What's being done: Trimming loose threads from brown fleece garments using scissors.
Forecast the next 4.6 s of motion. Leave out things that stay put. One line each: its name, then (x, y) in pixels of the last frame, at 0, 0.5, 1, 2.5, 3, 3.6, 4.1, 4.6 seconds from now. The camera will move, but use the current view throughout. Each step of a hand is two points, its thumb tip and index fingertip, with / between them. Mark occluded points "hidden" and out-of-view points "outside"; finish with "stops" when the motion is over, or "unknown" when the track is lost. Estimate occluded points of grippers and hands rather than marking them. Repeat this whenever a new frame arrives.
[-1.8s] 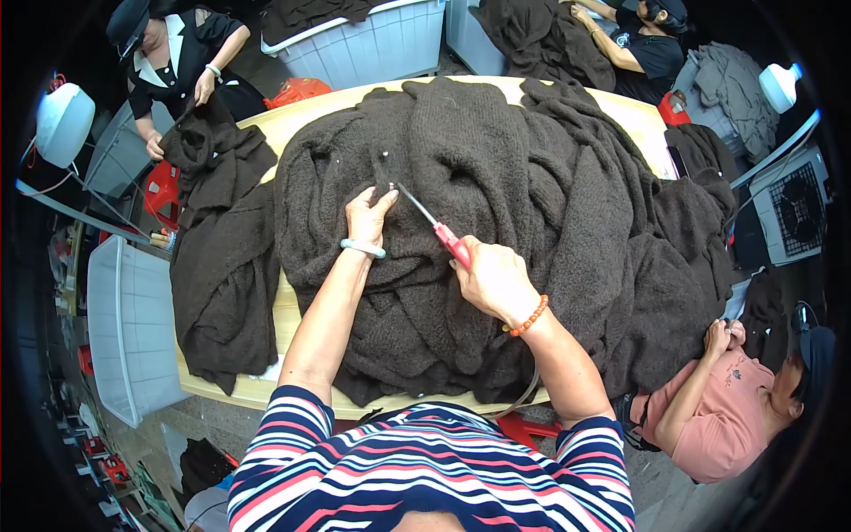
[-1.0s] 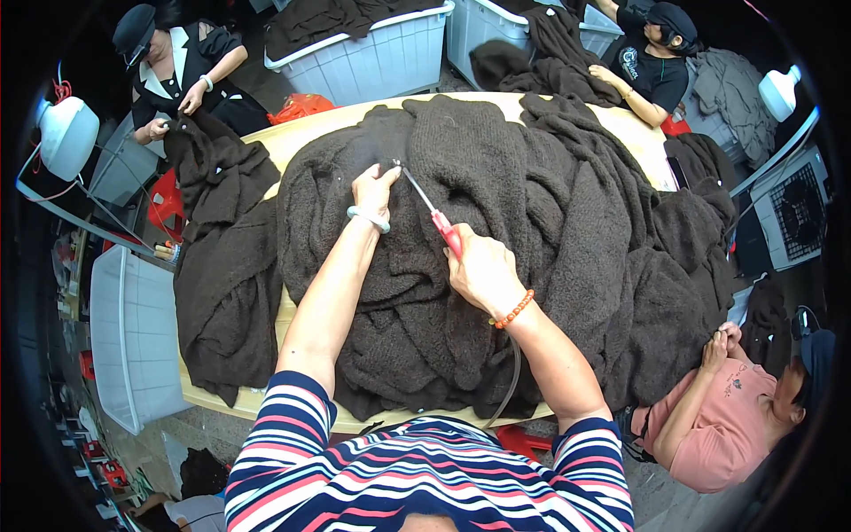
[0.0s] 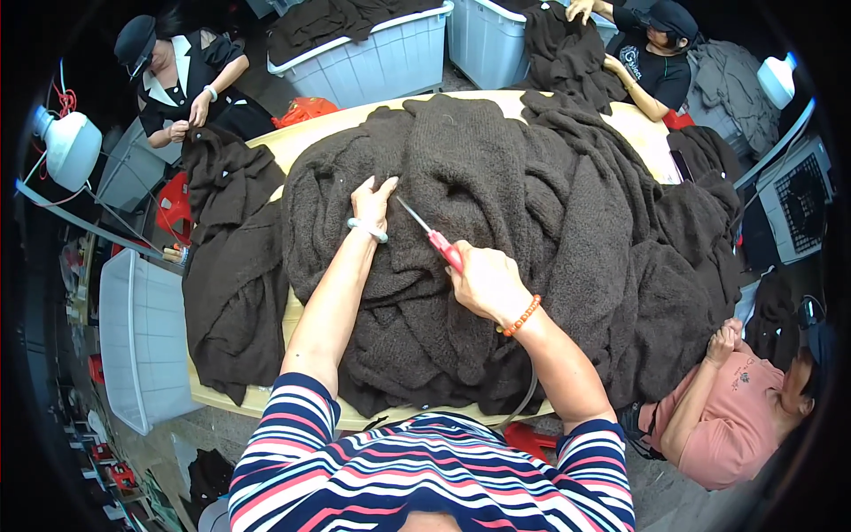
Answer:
red-handled tool with long metal tip: (437, 241) (471, 304) (476, 321) (510, 333) (491, 339) (481, 330) (511, 332) (561, 342)
brown fleece garment: (354, 197) (357, 214) (357, 220) (349, 226) (340, 231) (198, 327) (238, 299) (238, 299)
left hand: (395, 178)/(392, 173) (403, 236)/(404, 237) (402, 246)/(400, 241) (315, 270)/(311, 269) (280, 269)/(276, 264) (33, 295)/(35, 281) (185, 178)/(184, 178) (465, 363)/(482, 352)
right hand: (451, 266)/(460, 256) (486, 327)/(488, 315) (490, 348)/(491, 332) (518, 355)/(516, 345) (502, 358)/(500, 348) (477, 344)/(479, 334) (510, 349)/(509, 333) (557, 359)/(555, 346)

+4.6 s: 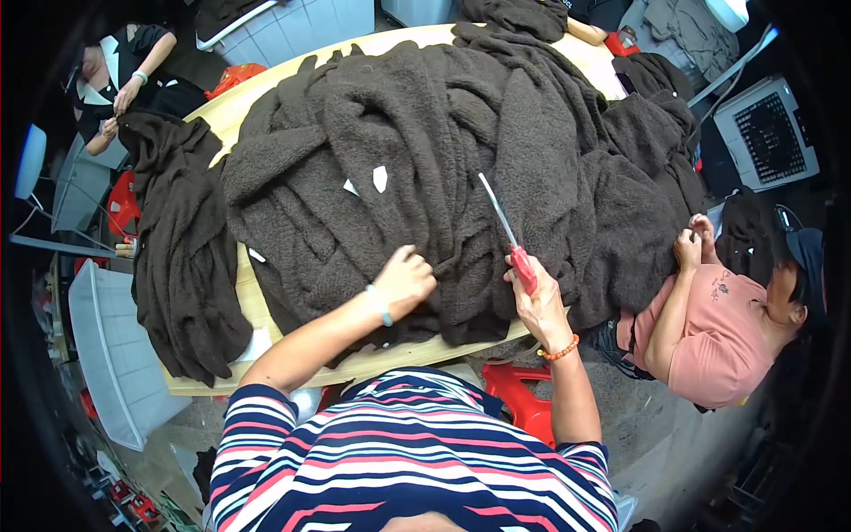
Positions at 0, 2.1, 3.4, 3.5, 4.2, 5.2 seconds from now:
red-handled tool with long metal tip: (517, 254) (438, 253) (426, 273) (427, 269) (439, 260) (410, 302)
brown fleece garment: (392, 166) (330, 156) (332, 167) (330, 166) (327, 165) (330, 183)
left hand: (420, 291)/(436, 277) (365, 193)/(366, 183) (348, 233)/(346, 223) (348, 233)/(346, 223) (339, 255)/(311, 229) (335, 278)/(323, 271)
right hand: (516, 272)/(512, 259) (454, 272)/(465, 266) (443, 290)/(453, 283) (444, 288)/(453, 281) (454, 278)/(460, 272) (435, 314)/(442, 307)

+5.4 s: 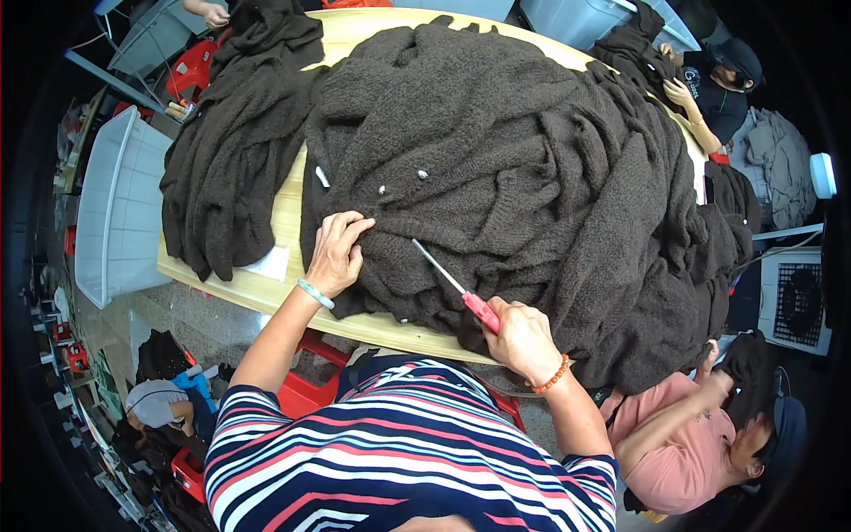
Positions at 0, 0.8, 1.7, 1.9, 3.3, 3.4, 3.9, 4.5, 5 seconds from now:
red-handled tool with long metal tip: (471, 301) (446, 295) (523, 279) (553, 281) (501, 273) (503, 264) (548, 189) (567, 208) (547, 174)
brown fleece garment: (419, 140) (416, 142) (450, 123) (432, 132) (443, 138) (442, 139) (445, 139) (445, 116) (431, 113)
left hand: (358, 246)/(368, 221) (385, 220)/(377, 201) (458, 175)/(463, 160) (513, 188)/(501, 167) (450, 212)/(449, 191) (448, 211)/(444, 190) (451, 218)/(449, 192) (517, 134)/(499, 106) (493, 128)/(487, 120)
right hand: (487, 323)/(494, 317) (463, 318)/(468, 310) (526, 298)/(534, 299) (546, 300)/(555, 306) (511, 300)/(520, 295) (513, 291)/(522, 288) (548, 217)/(558, 217) (566, 237)/(571, 233) (549, 198)/(555, 203)

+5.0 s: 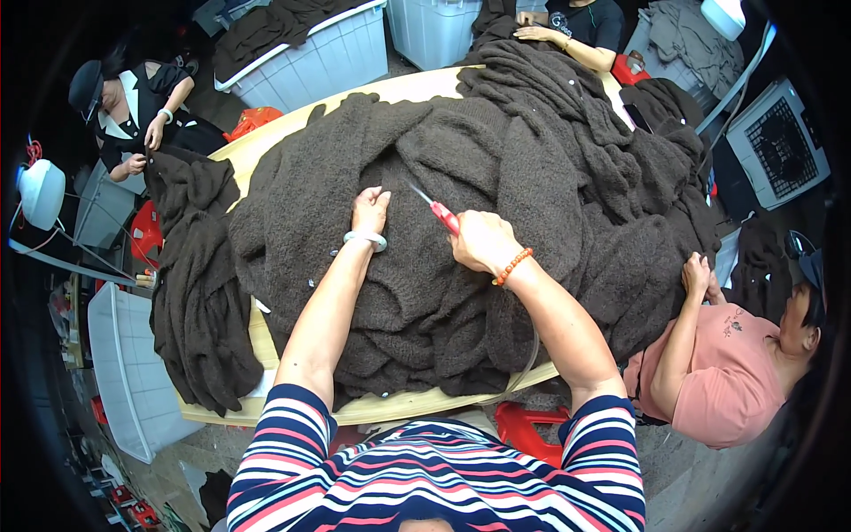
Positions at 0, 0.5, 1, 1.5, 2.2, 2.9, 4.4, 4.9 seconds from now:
red-handled tool with long metal tip: (440, 211) (453, 237) (470, 236) (444, 321) (491, 335) (490, 337) (488, 316) (462, 278)
brown fleece garment: (332, 206) (335, 205) (334, 201) (343, 214) (325, 238) (365, 225) (331, 220) (337, 224)
left hand: (389, 191)/(383, 186) (389, 207)/(387, 204) (406, 168)/(397, 168) (377, 266)/(386, 268) (378, 314)/(352, 294) (430, 296)/(398, 254) (389, 199)/(390, 199) (398, 213)/(391, 200)
right hand: (452, 233)/(463, 233) (465, 260)/(474, 260) (477, 262)/(488, 256) (464, 343)/(472, 340) (494, 357)/(501, 351) (494, 355)/(502, 352) (493, 334)/(498, 328) (467, 299)/(476, 296)

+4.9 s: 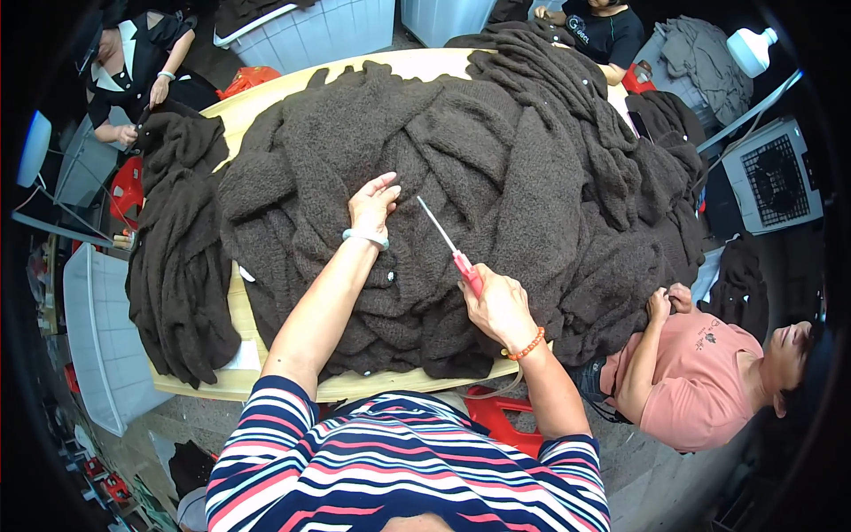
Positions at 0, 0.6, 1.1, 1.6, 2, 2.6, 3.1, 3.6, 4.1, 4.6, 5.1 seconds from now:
red-handled tool with long metal tip: (461, 261) (446, 252) (454, 250) (458, 234) (448, 214) (465, 225) (472, 253) (444, 271) (445, 272) (482, 279) (488, 280)
left hand: (397, 188)/(391, 173) (400, 194)/(394, 178) (398, 193)/(388, 174) (403, 155)/(395, 152) (402, 163)/(403, 159) (381, 173)/(387, 173) (386, 205)/(389, 205) (376, 207)/(382, 208) (375, 210)/(383, 211) (378, 286)/(364, 253) (414, 278)/(380, 257)
right hand: (465, 282)/(474, 280) (453, 274)/(461, 271) (459, 272)/(469, 271) (464, 257)/(473, 258) (458, 235)/(464, 235) (469, 252)/(475, 246) (476, 276)/(482, 268) (456, 293)/(464, 289) (456, 294)/(463, 290) (485, 299)/(490, 299) (486, 295)/(489, 295)

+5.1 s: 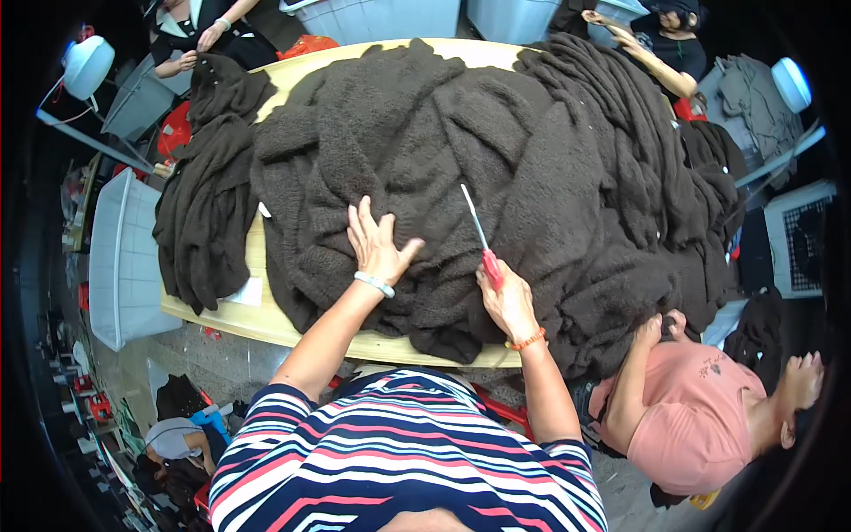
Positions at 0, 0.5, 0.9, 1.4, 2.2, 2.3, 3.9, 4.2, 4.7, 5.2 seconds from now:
red-handled tool with long metal tip: (488, 258) (473, 233) (491, 241) (504, 248) (502, 269) (503, 272) (565, 316) (568, 334) (543, 286) (533, 287)
brown fleece garment: (366, 166) (365, 172) (275, 133) (113, 327) (199, 213) stops
brown fleece garment: hidden hidden (356, 182) (356, 182) (356, 182) (356, 182) (454, 164) (458, 169) (365, 136) (347, 156)
left hand: (418, 243)/(389, 216) (328, 205)/(323, 192) (59, 238)/(61, 211) unknown
right hand: (482, 272)/(487, 274) (470, 253)/(476, 249) (477, 262)/(480, 261) (491, 266)/(495, 248) (485, 282)/(491, 269) (487, 284)/(492, 272) (551, 330)/(554, 319) (556, 344)/(558, 335) (533, 302)/(534, 292) (524, 303)/(524, 293)

